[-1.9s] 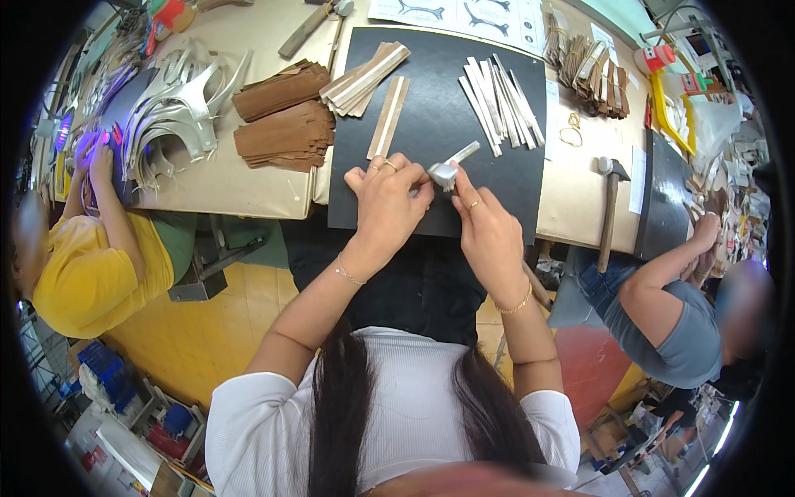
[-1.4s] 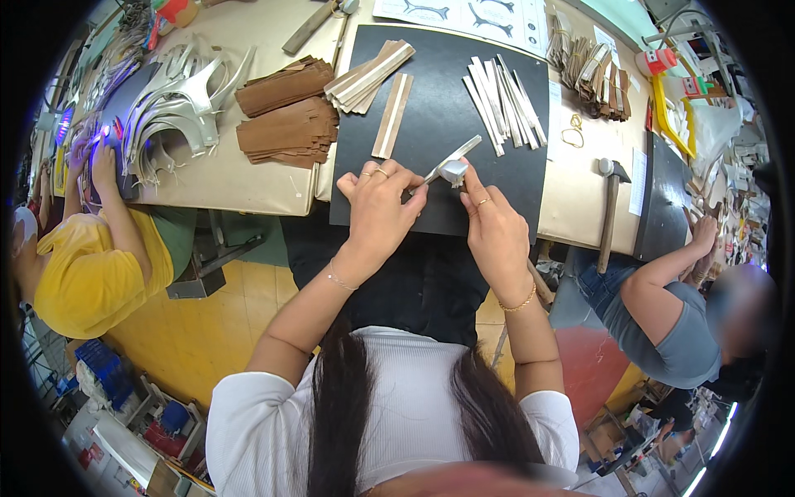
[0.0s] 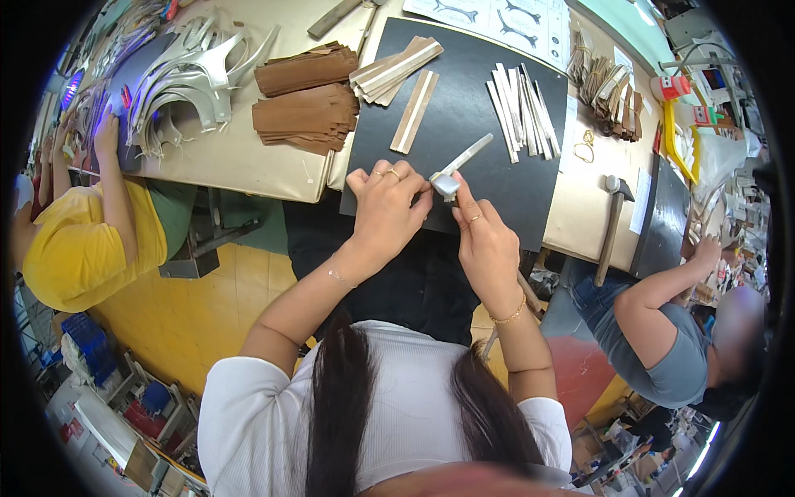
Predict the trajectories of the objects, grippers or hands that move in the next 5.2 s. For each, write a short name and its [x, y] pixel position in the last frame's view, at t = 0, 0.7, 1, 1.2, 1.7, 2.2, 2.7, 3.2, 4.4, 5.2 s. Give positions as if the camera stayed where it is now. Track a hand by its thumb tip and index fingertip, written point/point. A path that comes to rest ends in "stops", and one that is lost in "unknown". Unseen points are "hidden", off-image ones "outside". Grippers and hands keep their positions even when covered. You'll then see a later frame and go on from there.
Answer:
metal hammer with wooden handle: [446, 186] [432, 194] [446, 189] [463, 180] [499, 169] [489, 174] [488, 158] [492, 166] [482, 165] [483, 160]
narrow folded silver strip: [461, 159] [459, 157] [477, 151] [483, 138] [500, 110] stops
tan and silver leather strip: [415, 112] [415, 112] [416, 108] [418, 141] [421, 164] [434, 172] [434, 171] [433, 168] [437, 170] [441, 168]
left hand: [426, 193]/[420, 196] [399, 174]/[397, 169] [412, 136]/[421, 117] [401, 159]/[413, 145] [437, 166]/[441, 149] [448, 177]/[459, 168] [450, 177]/[460, 170] [456, 171]/[455, 163] [458, 170]/[450, 165] [453, 165]/[450, 166]
right hand: [458, 210]/[459, 172] [446, 219]/[443, 178] [461, 212]/[452, 174] [484, 199]/[469, 164] [509, 192]/[510, 154] [497, 195]/[501, 160] [496, 184]/[501, 147] [495, 191]/[504, 154] [491, 189]/[496, 152] [493, 186]/[496, 153]

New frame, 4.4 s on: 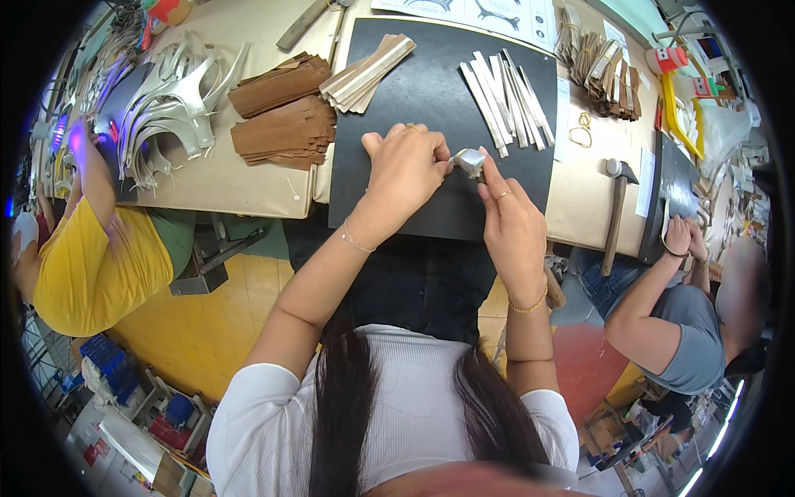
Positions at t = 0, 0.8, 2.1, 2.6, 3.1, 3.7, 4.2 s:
metal hammer with wooden handle: [470, 163] [471, 157] [498, 143] [474, 146] [466, 149] [468, 149] [480, 141]
tan and silver leather strip: [425, 171] [428, 169] [430, 164] [439, 156] stops
right hand: [482, 187]/[483, 148] [484, 183]/[484, 148] [497, 175]/[505, 134] [483, 171]/[488, 135] [481, 171]/[484, 132] [479, 173]/[480, 135] [480, 172]/[486, 129]

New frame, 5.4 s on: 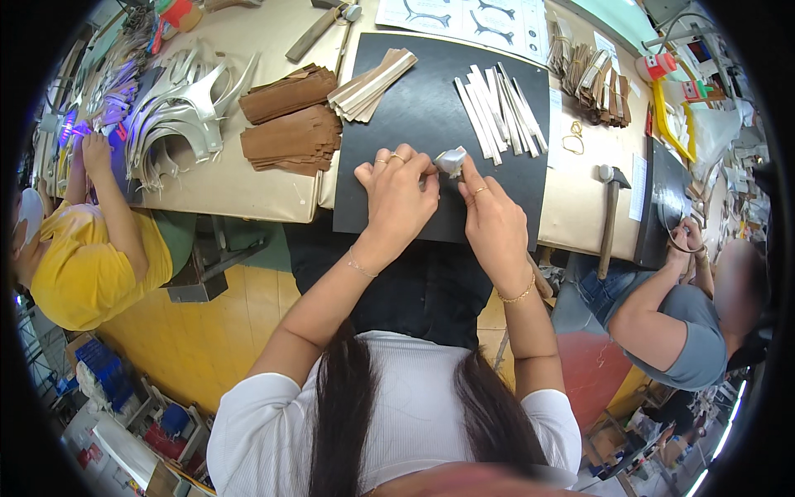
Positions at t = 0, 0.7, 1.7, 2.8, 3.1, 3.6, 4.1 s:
left hand: [431, 175]/[428, 176] [432, 173]/[428, 171] [427, 170]/[421, 171] [422, 176]/[417, 178] [421, 175]/[416, 178] [422, 181]/[415, 170] [417, 179]/[411, 178]

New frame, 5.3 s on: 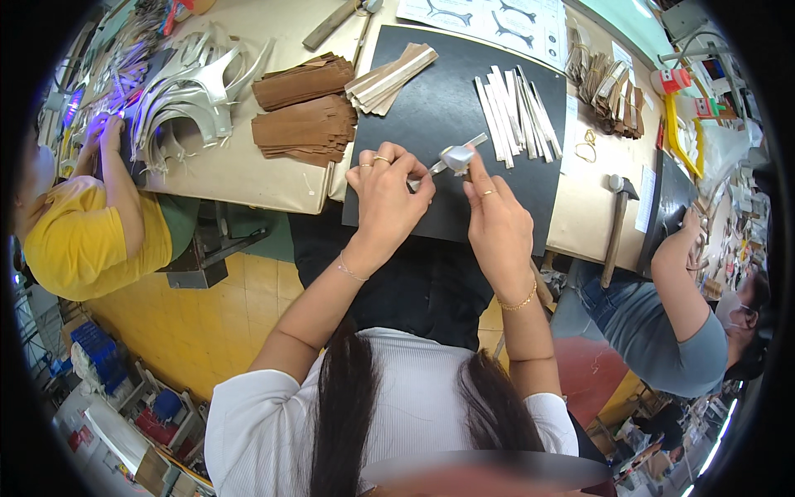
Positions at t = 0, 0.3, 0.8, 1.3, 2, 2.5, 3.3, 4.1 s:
metal hammer with wooden handle: [457, 160] [451, 161] [441, 173] [446, 173] [465, 155] [454, 161] [443, 167] [453, 153]
right hand: [465, 188]/[467, 147] [463, 190]/[463, 148] [454, 196]/[452, 157] [457, 197]/[454, 159] [468, 183]/[474, 140] [464, 186]/[463, 150] [455, 192]/[452, 154] [459, 183]/[459, 141]

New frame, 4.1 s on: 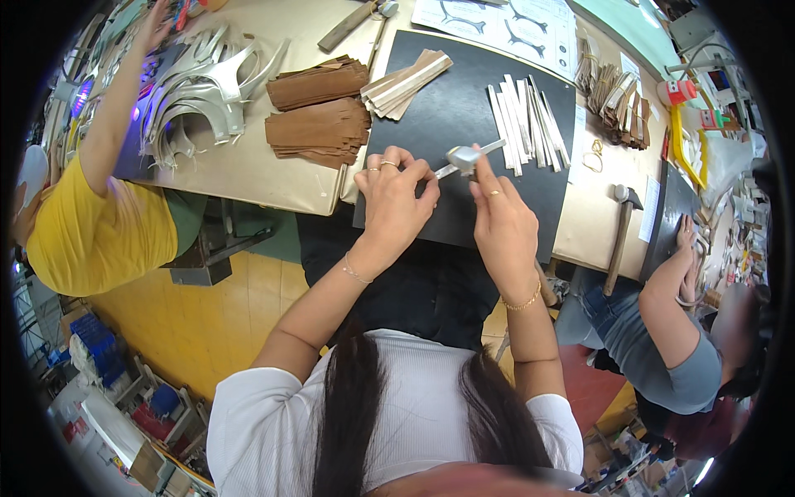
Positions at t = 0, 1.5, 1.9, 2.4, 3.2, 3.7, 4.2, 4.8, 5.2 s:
metal hammer with wooden handle: [465, 160] [438, 180] [444, 173] [504, 144] [547, 176] [500, 183] [482, 183] [480, 186] [493, 164]
tan and silver leather strip: [466, 160] [464, 158] [469, 156] [462, 158] [497, 114] [504, 116] stops
tan and silver leather strip: hidden hidden hidden hidden hidden hidden [399, 81] [393, 152] [420, 157]
stack of tan strips with white center stripes: [405, 84] [405, 84] [405, 84] [405, 84] [405, 84] [405, 70] [406, 82] [436, 94] [445, 96]
left hand: [433, 185]/[427, 181] [422, 192]/[416, 186] [414, 192]/[410, 184] [443, 183]/[438, 160] [504, 132]/[501, 116] [405, 70]/[396, 59] [409, 73]/[390, 76] [393, 161]/[394, 153] [418, 162]/[413, 154]
right hand: [469, 190]/[471, 148] [455, 205]/[453, 163] [461, 200]/[461, 155] [499, 170]/[507, 135] [548, 199]/[555, 177] [506, 208]/[515, 178] [484, 208]/[490, 175] [484, 211]/[492, 179] [500, 189]/[507, 157]

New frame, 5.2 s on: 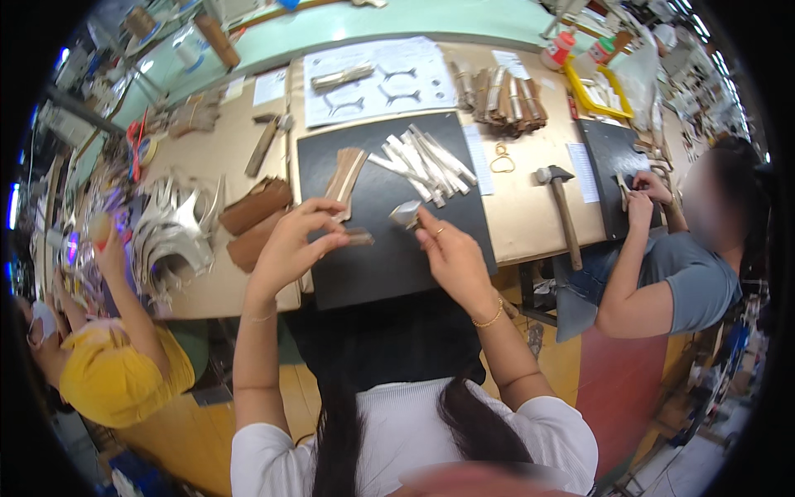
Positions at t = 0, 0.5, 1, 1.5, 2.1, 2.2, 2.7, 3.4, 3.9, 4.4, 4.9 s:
metal hammer with wooden handle: [406, 216] [346, 199] [378, 185] [426, 229] [415, 220] [411, 220] [417, 216] [417, 225] stops
tan and silver leather strip: [345, 237] [349, 257] [379, 259] [393, 248] stops
left hand: [344, 242]/[340, 237] [351, 260]/[343, 255] [382, 258]/[384, 244] [392, 248]/[401, 230] [393, 252]/[399, 231] [393, 251]/[400, 231] [408, 248]/[403, 234] [401, 237]/[398, 234] [401, 237]/[398, 236] [402, 236]/[398, 236] [402, 246]/[395, 240]
right hand: [420, 234]/[416, 205] [364, 216]/[354, 190] [388, 205]/[381, 176] [440, 245]/[432, 216] [431, 239]/[421, 206] [430, 233]/[417, 200] [433, 233]/[422, 201] [431, 243]/[423, 211] [428, 242]/[419, 211] [433, 237]/[425, 204] [430, 241]/[424, 216]

